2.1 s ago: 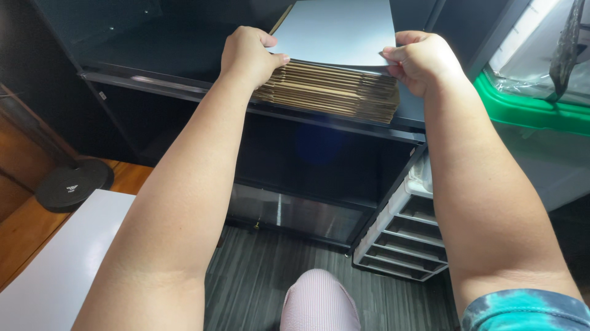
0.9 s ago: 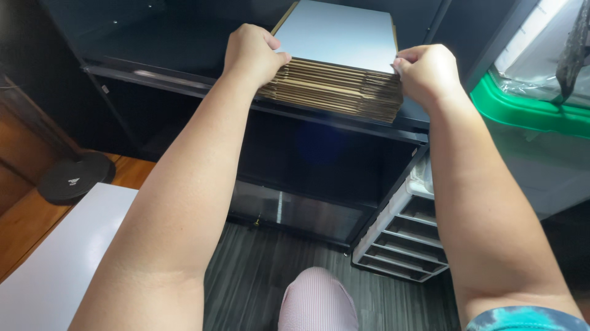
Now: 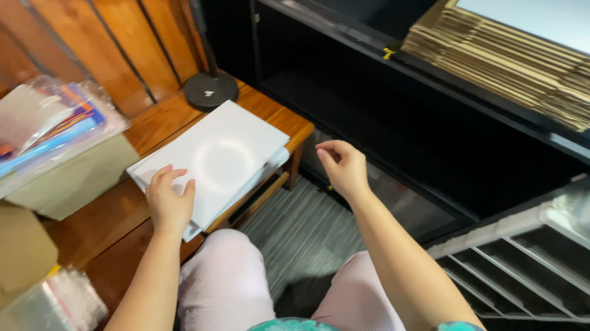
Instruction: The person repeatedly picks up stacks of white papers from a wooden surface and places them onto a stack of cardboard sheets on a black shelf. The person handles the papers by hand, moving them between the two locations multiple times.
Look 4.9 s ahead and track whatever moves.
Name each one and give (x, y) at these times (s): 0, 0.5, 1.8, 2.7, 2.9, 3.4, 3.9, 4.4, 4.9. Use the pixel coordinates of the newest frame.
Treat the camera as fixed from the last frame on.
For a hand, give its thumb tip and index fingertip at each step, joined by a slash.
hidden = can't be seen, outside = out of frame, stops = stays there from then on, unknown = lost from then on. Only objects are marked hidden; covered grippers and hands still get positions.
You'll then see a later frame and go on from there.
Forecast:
left hand: (194, 182)/(186, 172) (193, 193)/(190, 186) (181, 184)/(176, 179) (165, 172)/(143, 159) (165, 169)/(142, 157) (154, 162)/(144, 155) (156, 174)/(146, 171) (166, 188)/(156, 190) (185, 192)/(170, 180)
right hand: (321, 152)/(318, 146) (226, 200)/(225, 184) (225, 195)/(226, 178) (225, 193)/(227, 177) (225, 193)/(227, 177) (229, 199)/(261, 176) (241, 206)/(256, 183) (267, 188)/(269, 172) (270, 183)/(276, 156)

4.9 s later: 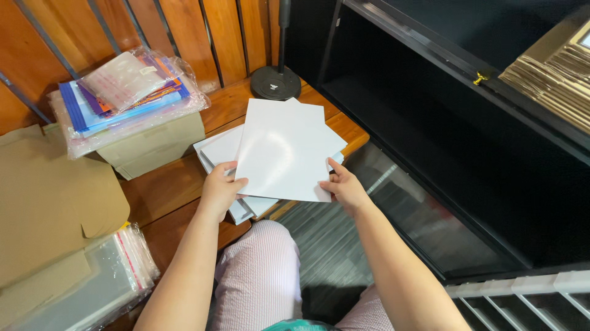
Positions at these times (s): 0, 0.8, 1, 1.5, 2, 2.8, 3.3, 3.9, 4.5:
glossy white paper sheet: (284, 150) (283, 148) (283, 147) (282, 148) (282, 148) (285, 147) (295, 135) (463, 36) outside
left hand: (247, 179)/(234, 165) (248, 178)/(236, 162) (248, 178)/(236, 161) (248, 177)/(236, 162) (248, 176)/(237, 162) (257, 182)/(236, 168) (259, 175)/(240, 153) (406, 105)/(375, 43) outside
right hand: (322, 185)/(331, 160) (308, 178)/(313, 163) (308, 179)/(312, 163) (309, 178)/(313, 162) (308, 178)/(312, 161) (329, 179)/(330, 174) (340, 169)/(344, 157) (532, 103)/(539, 82) outside

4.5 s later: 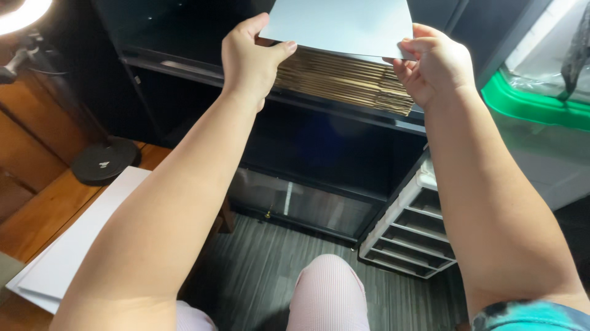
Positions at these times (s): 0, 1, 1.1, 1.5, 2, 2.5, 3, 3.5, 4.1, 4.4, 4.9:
glossy white paper sheet: (341, 18) (358, 24) (358, 25) (357, 29) (359, 28) (355, 32) (358, 34) (358, 37) (358, 37) (358, 37) hidden
left hand: (293, 45)/(264, 15) (314, 51)/(297, 28) (314, 52)/(297, 32) (317, 52)/(296, 34) (315, 51)/(301, 39) (315, 52)/(301, 42) (315, 51)/(301, 44) (312, 82)/(302, 57) (138, 243)/(128, 236) (123, 263)/(117, 257) (123, 264)/(117, 256)
right hand: (402, 46)/(406, 26) (407, 42)/(410, 30) (406, 43)/(411, 32) (406, 46)/(412, 36) (407, 50)/(414, 37) (404, 52)/(410, 45) (409, 61)/(409, 63) (412, 75)/(412, 69) (301, 146)/(301, 140) (229, 189)/(226, 184) (150, 273)/(143, 248)

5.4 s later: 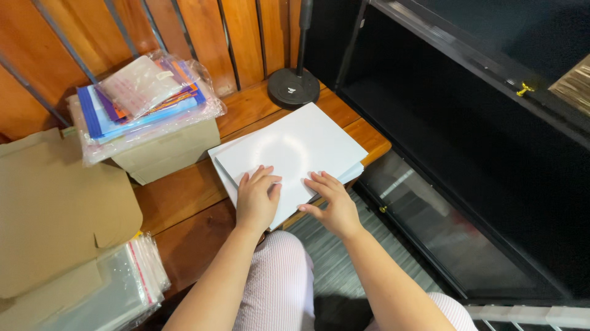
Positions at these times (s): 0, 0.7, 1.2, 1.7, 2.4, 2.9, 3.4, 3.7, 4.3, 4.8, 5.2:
glossy white paper sheet: (289, 159) (289, 159) (289, 159) (290, 160) (290, 156) (292, 160) (293, 159) (302, 157) stops
left hand: (280, 186)/(280, 179) (292, 217)/(281, 196) (288, 218)/(281, 198) (273, 222)/(279, 199) (233, 163)/(216, 155) (236, 160)/(222, 153) (242, 179)/(229, 179) (264, 191)/(249, 173) (265, 188)/(252, 170) (261, 185)/(249, 172) (265, 187)/(253, 172)
right hand: (298, 208)/(306, 181) (300, 206)/(307, 180) (300, 204)/(307, 179) (300, 203)/(312, 182) (302, 196)/(302, 198) (299, 205)/(306, 201) (327, 195)/(331, 194) (345, 184)/(345, 184) (346, 186)/(344, 184) (346, 186)/(343, 186) (340, 192)/(340, 184)

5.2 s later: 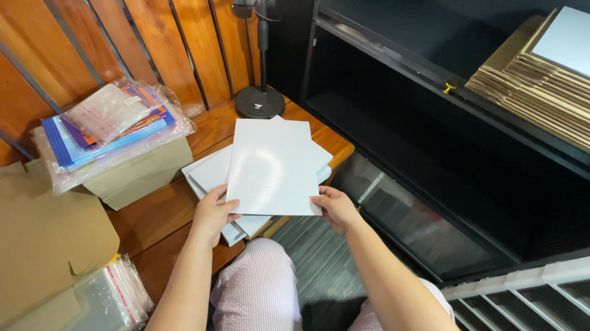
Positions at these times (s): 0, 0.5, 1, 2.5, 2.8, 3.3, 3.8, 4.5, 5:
glossy white paper sheet: (273, 166) (275, 160) (343, 98) outside outside outside outside outside outside
left hand: (239, 200)/(227, 187) (239, 192)/(225, 174) (306, 159)/(277, 110) (576, 53)/(562, 32) (564, 63)/(551, 43) (558, 63)/(543, 50) (555, 62)/(545, 56) (346, 150)/(346, 147) (245, 208)/(243, 203)
right hand: (311, 197)/(311, 190) (314, 192)/(314, 178) (408, 141)/(406, 120) outside outside outside outside (482, 153)/(486, 144) (321, 193)/(321, 184)

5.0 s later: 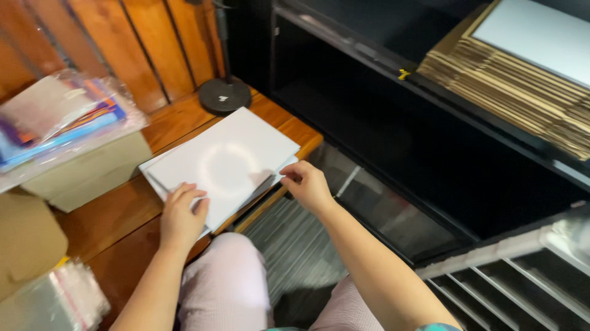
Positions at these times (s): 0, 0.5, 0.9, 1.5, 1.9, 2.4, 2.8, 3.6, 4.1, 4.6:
left hand: (207, 200)/(204, 195) (210, 201)/(205, 194) (173, 173)/(158, 163) (173, 171)/(157, 160) (175, 169)/(158, 157) (170, 161)/(162, 155) (170, 170)/(163, 164) (187, 197)/(180, 196) (197, 199)/(192, 187) (196, 200)/(190, 188)
right hand: (282, 181)/(282, 172) (235, 211)/(239, 186) (235, 211)/(239, 186) (234, 210)/(239, 186) (235, 210)/(239, 186) (237, 209)/(265, 180) (244, 204)/(268, 190) (268, 192)/(283, 164) (262, 184)/(263, 170) (262, 184)/(262, 170)

